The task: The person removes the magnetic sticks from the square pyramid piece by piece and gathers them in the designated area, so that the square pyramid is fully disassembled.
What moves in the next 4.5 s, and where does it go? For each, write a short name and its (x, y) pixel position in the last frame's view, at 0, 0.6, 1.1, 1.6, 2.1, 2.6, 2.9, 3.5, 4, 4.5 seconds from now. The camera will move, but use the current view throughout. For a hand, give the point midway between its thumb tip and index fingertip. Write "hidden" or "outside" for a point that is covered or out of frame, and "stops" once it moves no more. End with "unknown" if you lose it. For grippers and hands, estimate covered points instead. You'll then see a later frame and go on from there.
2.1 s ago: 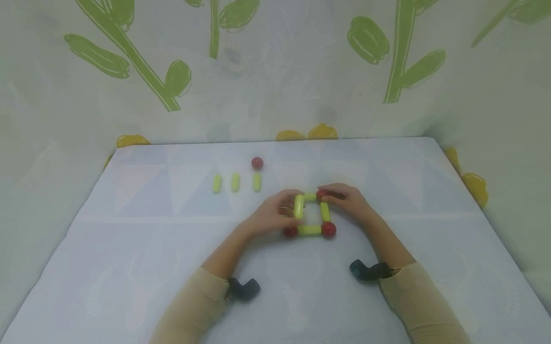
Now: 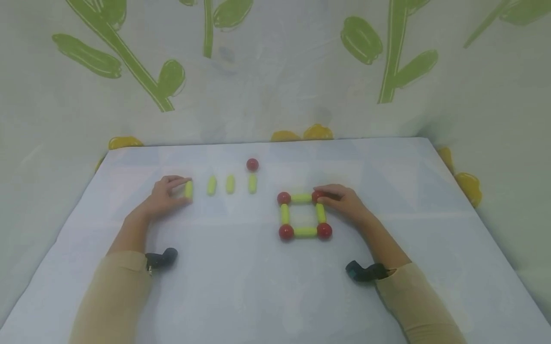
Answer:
red magnetic ball: (286, 232) (286, 232) (286, 232) (286, 232) (286, 232) (286, 232) (286, 231) (280, 229) (273, 227) (260, 208)
left hand: (188, 189) (185, 187) (200, 198) (235, 213) (263, 225) (290, 238) (290, 240) (284, 234) (275, 231) (260, 210)

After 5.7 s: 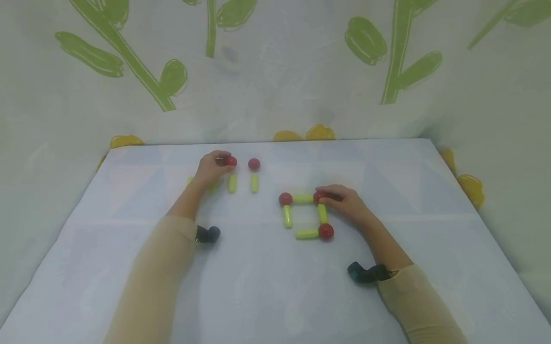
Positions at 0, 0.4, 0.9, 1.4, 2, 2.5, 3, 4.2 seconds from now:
yellow-green magnetic stick: (288, 216) (288, 216) (288, 216) (288, 216) (288, 216) (286, 217) (283, 223) (254, 214)
left hand: (229, 160) (231, 162) (226, 157) (241, 174) (282, 206) (288, 218) (287, 226) (256, 214)

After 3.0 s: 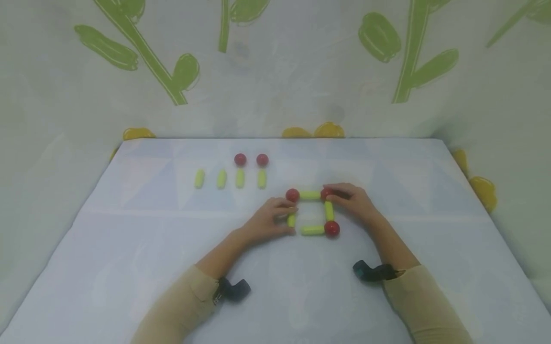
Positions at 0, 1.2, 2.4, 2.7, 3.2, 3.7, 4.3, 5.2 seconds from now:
yellow-green magnetic stick: (291, 219) (262, 209) (260, 207) stops
yellow-green magnetic stick: (313, 230) (313, 230) (313, 230) (313, 230) (313, 230) (313, 229) (313, 233) (302, 241)
left hand: (294, 222) (264, 210) (263, 207) (279, 212) (315, 236) (318, 234) (314, 237) (306, 244)

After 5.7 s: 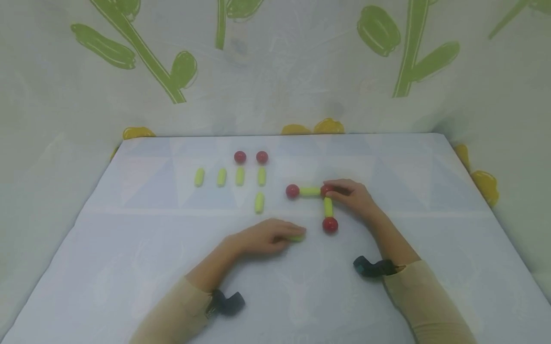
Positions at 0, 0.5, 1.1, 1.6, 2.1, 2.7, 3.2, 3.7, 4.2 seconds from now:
yellow-green magnetic stick: (294, 238) (283, 231) (279, 234) (253, 211) (237, 203) stops
red magnetic ball: (293, 191) (293, 191) (293, 191) (293, 191) (293, 191) (293, 191) (292, 198) (295, 208) (291, 205)
left hand: (296, 241) (284, 233) (282, 238) (258, 214) (240, 205) (244, 198) (297, 201) (302, 213) (297, 210)

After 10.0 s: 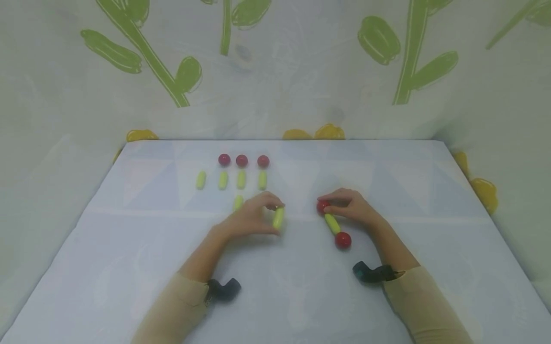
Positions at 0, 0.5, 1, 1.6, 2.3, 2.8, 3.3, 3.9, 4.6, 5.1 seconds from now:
yellow-green magnetic stick: (279, 219) (241, 209) (220, 205) stops
red magnetic ball: (343, 241) (343, 241) (343, 241) (343, 241) (339, 240) (335, 241) (331, 242) (332, 244) (301, 214) (271, 198)
left hand: (280, 221) (242, 211) (221, 205) (218, 206) (241, 207) (290, 223) (333, 243) (333, 247) (304, 216) (272, 198)

